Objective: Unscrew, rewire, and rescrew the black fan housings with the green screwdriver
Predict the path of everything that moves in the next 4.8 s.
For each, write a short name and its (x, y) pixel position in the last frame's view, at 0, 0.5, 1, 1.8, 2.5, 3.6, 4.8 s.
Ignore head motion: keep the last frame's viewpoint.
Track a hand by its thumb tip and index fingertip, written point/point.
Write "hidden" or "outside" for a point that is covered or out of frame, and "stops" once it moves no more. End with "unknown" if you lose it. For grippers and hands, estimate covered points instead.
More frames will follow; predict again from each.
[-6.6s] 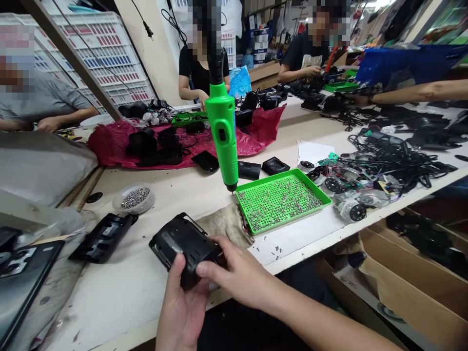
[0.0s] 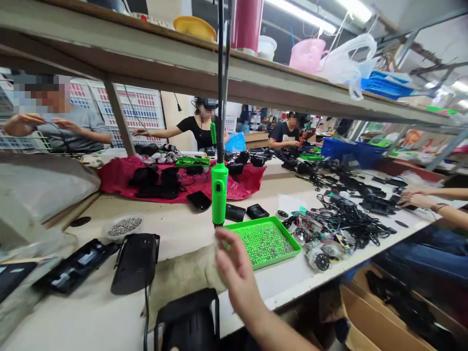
green electric screwdriver: (219, 193) (219, 193) (217, 189) (243, 211) (265, 223) (252, 233) (261, 233)
black fan housing with cord: hidden (181, 339) (190, 322) (180, 308) (180, 301) (176, 313) (189, 300)
right hand: (219, 246)/(218, 230) (151, 325)/(164, 300) (217, 178)/(202, 180) (217, 227)/(217, 214) (227, 230)/(214, 210) (236, 236)/(215, 221) (224, 245)/(204, 223)

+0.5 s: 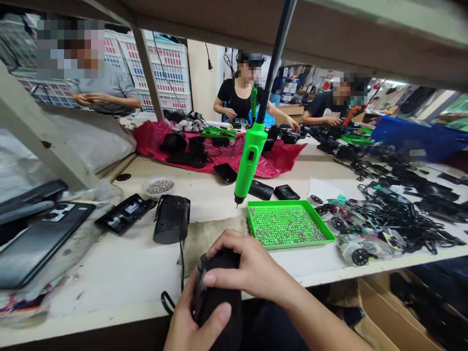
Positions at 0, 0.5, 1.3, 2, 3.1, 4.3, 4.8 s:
green electric screwdriver: (249, 162) (252, 161) (282, 189) (314, 207) (294, 215) (312, 217) (357, 233)
black fan housing with cord: (219, 297) (222, 281) (211, 267) (211, 261) (206, 269) (221, 263) (213, 252)
left hand: (226, 291)/(211, 264) (215, 267)/(210, 256) (204, 257)/(202, 248) (208, 249)/(201, 240) (207, 254)/(198, 245) (221, 246)/(213, 236) (213, 241)/(214, 237)
right hand: (196, 282)/(203, 261) (264, 146)/(241, 148) (265, 203)/(260, 187) (292, 209)/(264, 182) (301, 217)/(263, 195) (296, 226)/(257, 196) (354, 241)/(294, 205)

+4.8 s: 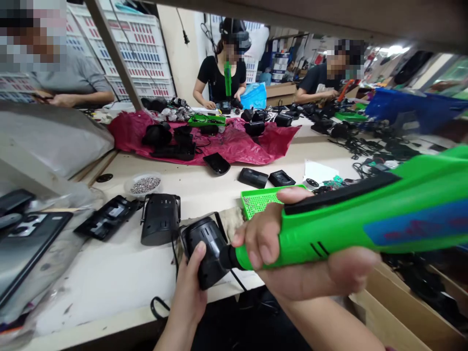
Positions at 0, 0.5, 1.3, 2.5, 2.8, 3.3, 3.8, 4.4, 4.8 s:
green electric screwdriver: (358, 222) (314, 267) (273, 261) (330, 254) (345, 252) (324, 232) (340, 237) (368, 229) (414, 243)
black fan housing with cord: (206, 251) (207, 251) (210, 252) (202, 255) (201, 255) (197, 256) (198, 255) (210, 251) (191, 256)
left hand: (204, 240)/(207, 234) (205, 240)/(207, 233) (210, 240)/(210, 235) (193, 242)/(194, 232) (195, 240)/(195, 231) (193, 243)/(189, 232) (197, 247)/(192, 235) (208, 237)/(207, 232) (179, 245)/(186, 234)
right hand: (366, 250)/(283, 202) (307, 321)/(242, 239) (268, 326)/(213, 272) unknown

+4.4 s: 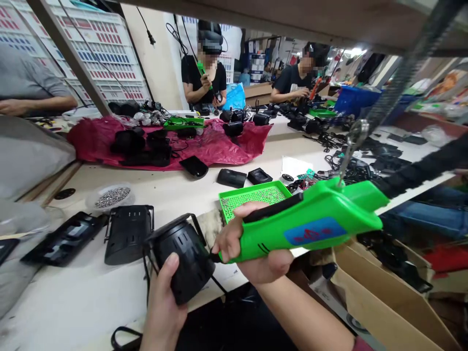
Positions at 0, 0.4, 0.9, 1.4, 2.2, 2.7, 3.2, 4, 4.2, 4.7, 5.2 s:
green electric screwdriver: (300, 224) (328, 235) (304, 252) (266, 235) (257, 222) (255, 211) (254, 226) (261, 195) (287, 189) (183, 162) (183, 162)
black fan housing with cord: (182, 259) (162, 268) (160, 272) (165, 266) (168, 263) (180, 260) (181, 263) (183, 268) (182, 259) (182, 269) (187, 268)
left hand: (177, 246)/(181, 240) (146, 258)/(158, 245) (147, 265)/(157, 252) (158, 259)/(164, 248) (162, 253)/(165, 243) (172, 249)/(179, 241) unknown
right hand: (299, 272)/(245, 220) (333, 287)/(260, 211) (288, 305)/(221, 223) (226, 292)/(197, 238) (228, 265)/(197, 231) (237, 253)/(204, 232) (247, 263)/(209, 229) (258, 207)/(222, 186) (276, 204)/(241, 179) (183, 289)/(195, 234) (188, 283)/(194, 240)

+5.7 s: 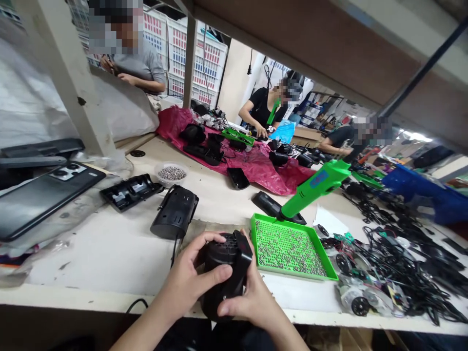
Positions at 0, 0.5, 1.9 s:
black fan housing with cord: (224, 276) (221, 272) (252, 242)
left hand: (230, 264)/(224, 242) (219, 253)/(210, 241) (174, 236)/(189, 229)
right hand: (217, 316)/(242, 230) (220, 295)/(236, 227) (254, 248)/(245, 221)

